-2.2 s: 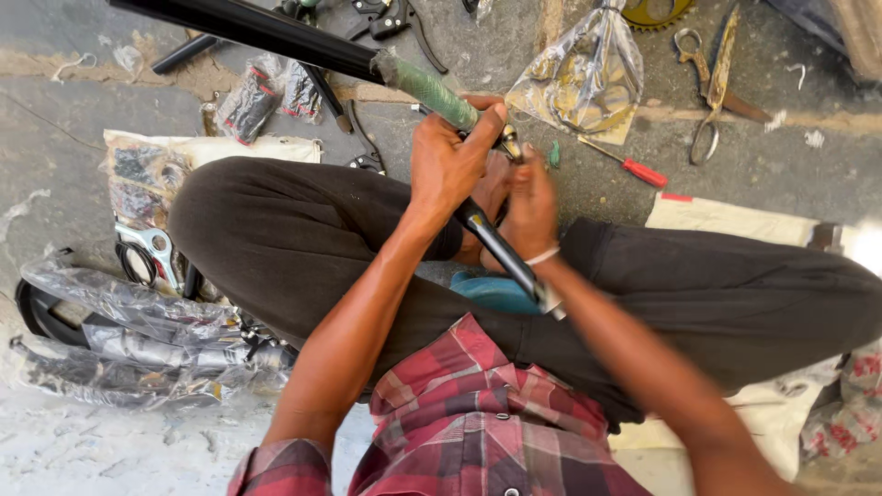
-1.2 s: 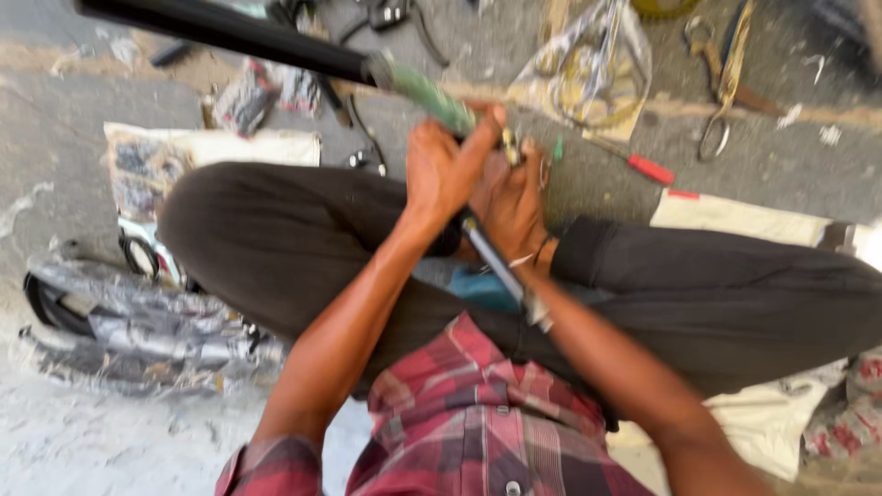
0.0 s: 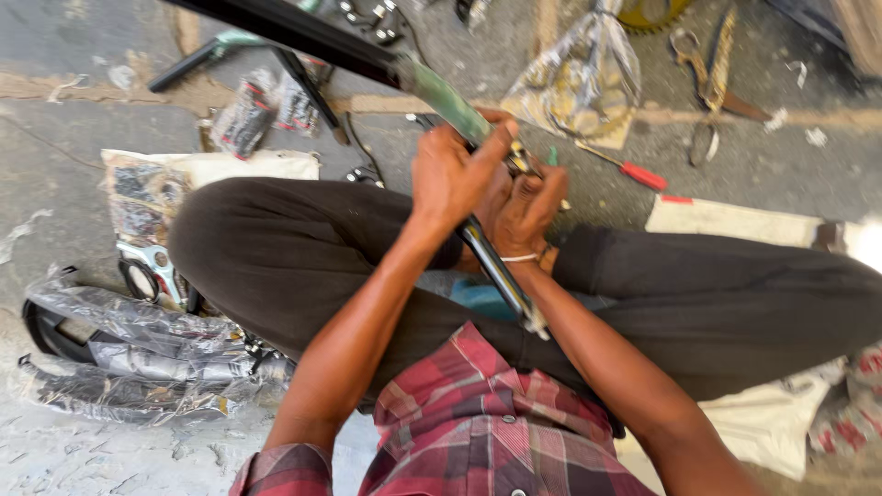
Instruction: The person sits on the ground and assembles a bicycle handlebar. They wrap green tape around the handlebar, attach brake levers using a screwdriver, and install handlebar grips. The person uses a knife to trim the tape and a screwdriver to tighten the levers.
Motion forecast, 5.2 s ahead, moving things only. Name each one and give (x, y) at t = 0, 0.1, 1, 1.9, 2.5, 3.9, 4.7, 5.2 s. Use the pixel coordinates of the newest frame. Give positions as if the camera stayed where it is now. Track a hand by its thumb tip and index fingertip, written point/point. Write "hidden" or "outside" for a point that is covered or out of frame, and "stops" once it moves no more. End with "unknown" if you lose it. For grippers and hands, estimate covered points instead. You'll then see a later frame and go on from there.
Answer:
black handlebar with green wrap and stem: (480, 134) (477, 136) (482, 138) (486, 147) (474, 139) (476, 105) (493, 99) (486, 107)
silver offset wrench: (532, 172) (528, 171) (588, 138) (622, 87) (520, 173) (611, 67) (572, 129) (624, 50)
left hand: (509, 127)/(503, 120) (509, 127)/(502, 122) (513, 135)/(504, 125) (518, 133)/(509, 121) (509, 130)/(498, 123) (505, 110)/(503, 101) (517, 114)/(511, 111) (505, 118)/(506, 115)
right hand: (527, 162)/(535, 169) (528, 172)/(532, 177) (558, 150)/(592, 108) (572, 145)/(601, 93) (518, 165)/(508, 162) (565, 109)/(587, 73) (559, 122)/(584, 111) (565, 120)/(564, 70)

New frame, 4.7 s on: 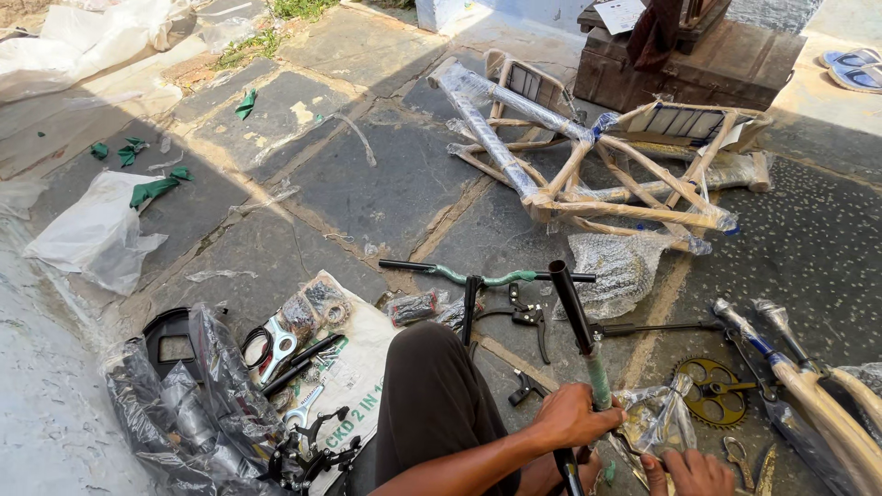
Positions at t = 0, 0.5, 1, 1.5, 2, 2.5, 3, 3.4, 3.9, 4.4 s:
black handlebar with green wrap and stem: (602, 400) (596, 401) (575, 399) (581, 389) (605, 405) (605, 403) (586, 400) (578, 397) (616, 414) (635, 374)
silver offset wrench: (645, 466) (700, 428) (654, 432) (613, 436) (737, 434) (710, 436) (679, 449) (637, 458) outside outside
left hand: (619, 417)/(610, 417) (610, 415)/(605, 416) (593, 411)/(587, 413) (596, 396)/(593, 395) (621, 421)/(610, 425) (619, 424)/(606, 429) (608, 409)/(599, 404) (599, 405)/(593, 404) (612, 437)/(634, 415) (632, 402)/(661, 393)
right hand: (639, 450)/(659, 457) (646, 449)/(654, 415) (627, 414)/(648, 407) (612, 420)/(612, 436) (668, 450)/(682, 432) (656, 452)/(664, 425) (623, 438)/(653, 432) (610, 423)/(624, 433) (707, 495)/outside outside

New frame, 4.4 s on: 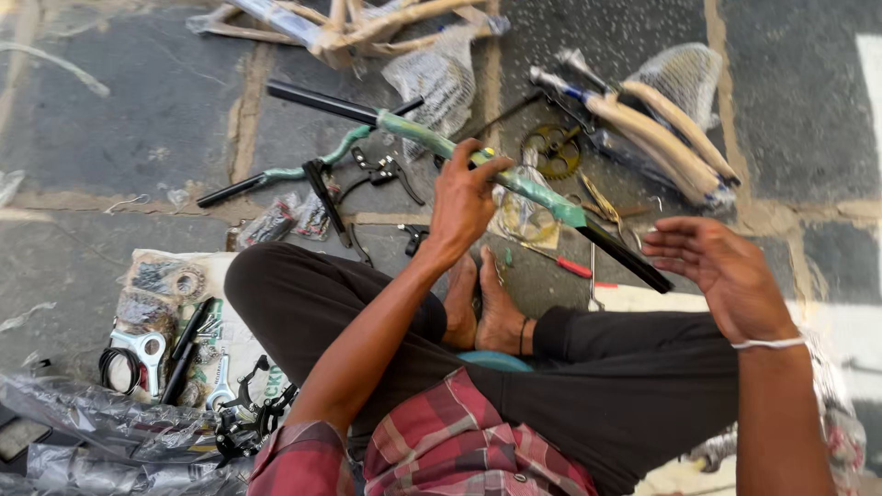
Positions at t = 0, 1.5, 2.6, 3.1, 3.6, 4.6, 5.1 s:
black handlebar with green wrap and stem: (482, 161) (482, 281) (482, 296) (487, 276) stops
black brake lever: (415, 237) (418, 240) (715, 314) (704, 288) (677, 282) (652, 262) (588, 267)
left hand: (491, 187)/(508, 165) (426, 246)/(405, 237) (538, 318)/(521, 290) (536, 288)/(516, 270) (548, 295)/(522, 276) (548, 288)/(523, 267) (554, 306)/(540, 276)
right hand: (707, 225)/(661, 226) (567, 329)/(577, 307) (691, 300)/(677, 316) (687, 278)/(665, 289) (676, 268)/(655, 286) (625, 255)/(632, 288) (578, 283)/(589, 285)

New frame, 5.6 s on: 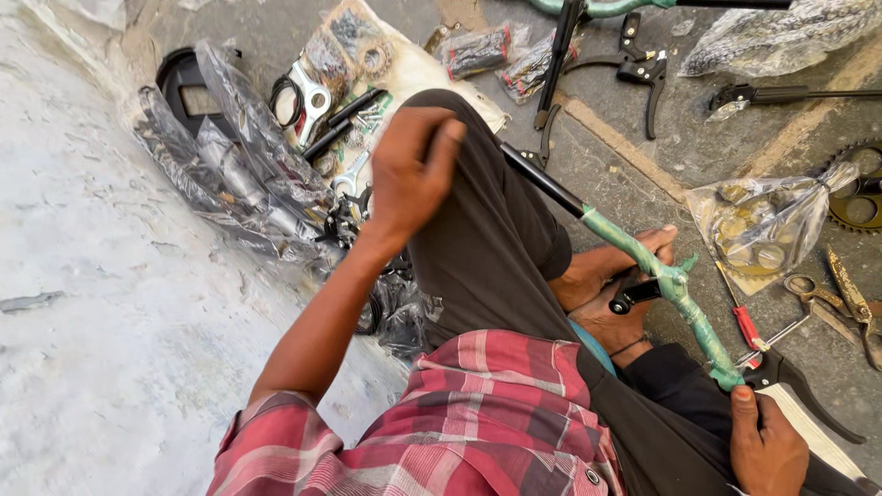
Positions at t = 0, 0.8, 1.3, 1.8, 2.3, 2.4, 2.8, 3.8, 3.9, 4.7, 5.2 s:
black handlebar with green wrap and stem: (670, 280) (700, 277) (701, 299) (665, 291) stops
black brake lever: (783, 376) (811, 365) (803, 391) (772, 390) stops
small silver bolt: hidden hidden (365, 122) (541, 194) (643, 358) (642, 361) (634, 358) (705, 398) (729, 411) (727, 399) hidden
tiny silver nut: hidden hidden hidden hidden hidden hidden hidden (619, 338) (617, 337) (628, 352) (642, 376)
left hand: (458, 125)/(450, 115) (316, 111)/(320, 117) (378, 132)/(373, 113) (523, 207)/(518, 196) (628, 364)/(629, 351) (627, 364)/(626, 351) (625, 362)/(624, 352) (628, 337)/(636, 345) (624, 338)/(638, 340) (635, 352)/(645, 355) (635, 368)/(651, 345)
right hand: (739, 390)/(742, 403) (729, 396)/(748, 365) (732, 418)/(757, 382) (687, 401)/(703, 380) (656, 368)/(651, 364) (653, 364)/(646, 363) (641, 364)/(635, 359) (697, 401)/(705, 400) (723, 414)/(732, 414) (721, 400)/(735, 401) (651, 394)/(669, 382)

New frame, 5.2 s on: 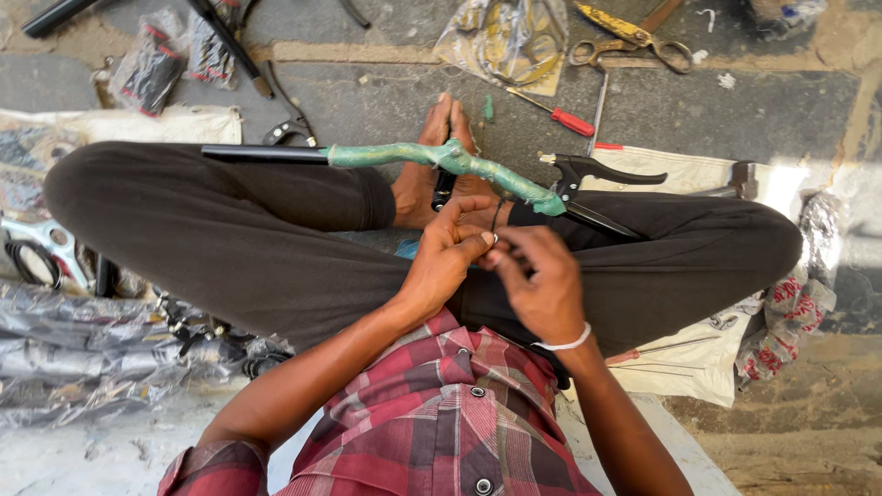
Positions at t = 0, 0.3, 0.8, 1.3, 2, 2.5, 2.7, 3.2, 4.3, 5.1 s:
black handlebar with green wrap and stem: (451, 156) (451, 156) (453, 158) (450, 157) (452, 157) (454, 158) (455, 158) (452, 156) (455, 67) (461, 87)
black brake lever: (583, 168) (583, 168) (572, 227) (563, 246) (564, 248) (562, 236) (563, 238) (574, 210) hidden (572, 8)
red-handled screwdriver: (557, 116) (557, 116) (557, 116) (557, 116) (557, 116) (557, 116) (557, 116) (557, 116) (557, 116) (578, 118)
tiny silver nut: (493, 238) (544, 242) (554, 224) (563, 209) hidden hidden hidden hidden hidden hidden
left hand: (486, 236)/(489, 204) (522, 220)/(526, 184) (554, 226)/(561, 206) (533, 227)/(539, 216) (535, 228)/(544, 213) (534, 230)/(551, 203) (533, 230)/(564, 197) (564, 227)/(571, 197) outside (600, 4)/(573, 28)
right hand: (505, 249)/(510, 227) (542, 244)/(543, 227) (690, 190)/(698, 177) (566, 212)/(566, 203) (567, 215)/(570, 211) (591, 224)/(575, 210) (593, 229)/(575, 215) (680, 182)/(678, 170) (744, 296)/(758, 292) (575, 114)/(591, 104)

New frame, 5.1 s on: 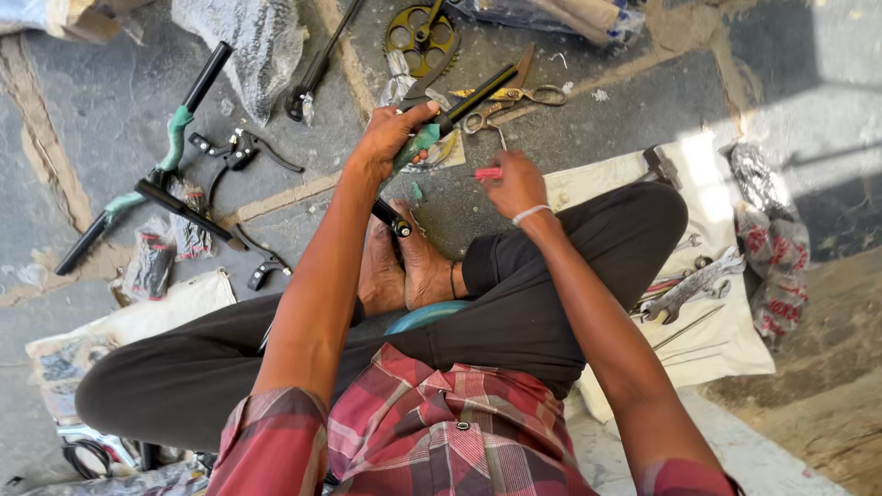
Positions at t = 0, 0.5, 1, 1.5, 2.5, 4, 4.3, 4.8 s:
black handlebar with green wrap and stem: (375, 190) (368, 200) (370, 198) (372, 200) (374, 200) (379, 196) (380, 197) (393, 200)
black brake lever: (425, 107) (441, 110) (438, 102) (447, 107) (449, 100) (451, 103) (453, 104) (474, 112)
red-handled screwdriver: (481, 174) (484, 93) (460, 85) (447, 95) (467, 88) (464, 99) (468, 99) (490, 121)
left hand: (442, 98)/(437, 118) (446, 90)/(448, 119) (449, 91)/(449, 120) (454, 98)/(453, 123) (456, 100)/(454, 123) (461, 103)/(459, 125) (462, 104)/(460, 125) (484, 128)/(477, 144)
right hand: (477, 172)/(486, 160) (483, 85)/(496, 41) (456, 78)/(464, 22) (449, 85)/(440, 4) (453, 81)/(463, 2) (460, 95)/(469, 18) (467, 93)/(479, 19) (489, 114)/(507, 65)

